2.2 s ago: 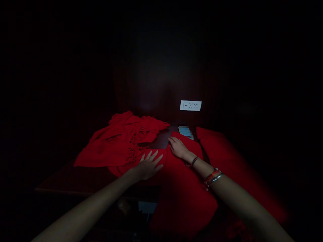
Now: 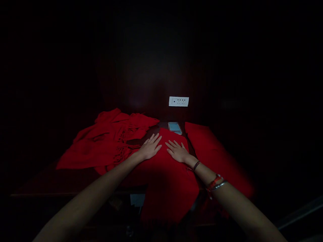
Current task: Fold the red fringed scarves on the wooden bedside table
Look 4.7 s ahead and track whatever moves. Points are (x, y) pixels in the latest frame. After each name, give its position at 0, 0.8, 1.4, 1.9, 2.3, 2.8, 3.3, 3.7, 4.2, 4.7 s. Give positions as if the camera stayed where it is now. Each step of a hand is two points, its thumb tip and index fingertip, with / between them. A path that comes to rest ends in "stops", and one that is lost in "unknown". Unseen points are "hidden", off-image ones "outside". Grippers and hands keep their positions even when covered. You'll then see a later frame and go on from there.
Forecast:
red fringed scarf: (167, 168) (166, 169) (165, 164) (163, 164) (164, 164) (168, 162) (166, 165) (166, 165) (165, 168) (166, 169)
left hand: (161, 147)/(161, 138) (158, 144)/(155, 138) (160, 148)/(152, 138) unknown
right hand: (167, 149)/(166, 143) (170, 145)/(171, 139) (163, 130)/(165, 131) (163, 128)/(161, 127) (163, 126)/(162, 127) (160, 131)/(159, 129) (157, 136)/(156, 133) (160, 139)/(159, 135) (166, 152)/(166, 146) (167, 152)/(165, 152)

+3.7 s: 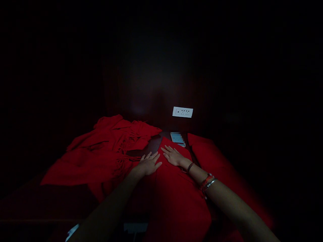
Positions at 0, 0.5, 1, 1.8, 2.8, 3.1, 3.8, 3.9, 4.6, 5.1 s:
red fringed scarf: (173, 185) (172, 190) (173, 191) (171, 189) (167, 199) (167, 199) (179, 186) (176, 184) (177, 181) (180, 184)
crumpled heap of red fringed scarves: (102, 149) (102, 149) (102, 149) (102, 149) (111, 143) (115, 138) (118, 135) stops
right hand: (164, 151)/(162, 146) (171, 168)/(170, 160) (172, 168)/(170, 168) (174, 162)/(176, 154) (135, 161)/(135, 157) (140, 141)/(139, 135) (232, 132)/(236, 127) (215, 148)/(218, 138) (207, 147)/(206, 149) (205, 159)/(203, 156)

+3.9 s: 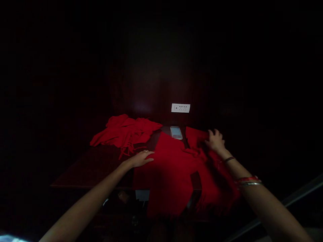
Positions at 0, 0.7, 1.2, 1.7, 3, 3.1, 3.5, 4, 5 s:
left hand: (153, 159)/(155, 153) (146, 152)/(143, 153) (156, 152)/(155, 152) (160, 148)/(161, 149) (161, 157)/(161, 149) (161, 157)/(161, 150) (158, 156)/(160, 149) (155, 159)/(159, 152) (141, 150)/(143, 144)
right hand: (204, 140)/(208, 132) (197, 139)/(197, 141) (196, 149)/(194, 147) (186, 150)/(187, 152) (172, 156)/(171, 148) (171, 160)/(170, 151) unknown

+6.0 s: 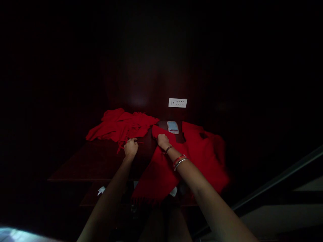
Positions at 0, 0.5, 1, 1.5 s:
red fringed scarf: (165, 160) (165, 159) (203, 157) (203, 160)
left hand: (135, 143)/(137, 140) (135, 143)/(138, 140) (180, 145)/(179, 141) (197, 142)/(196, 141)
right hand: (156, 140)/(157, 139) (163, 131)/(162, 130) (217, 122)/(215, 121) (219, 125)/(217, 124)

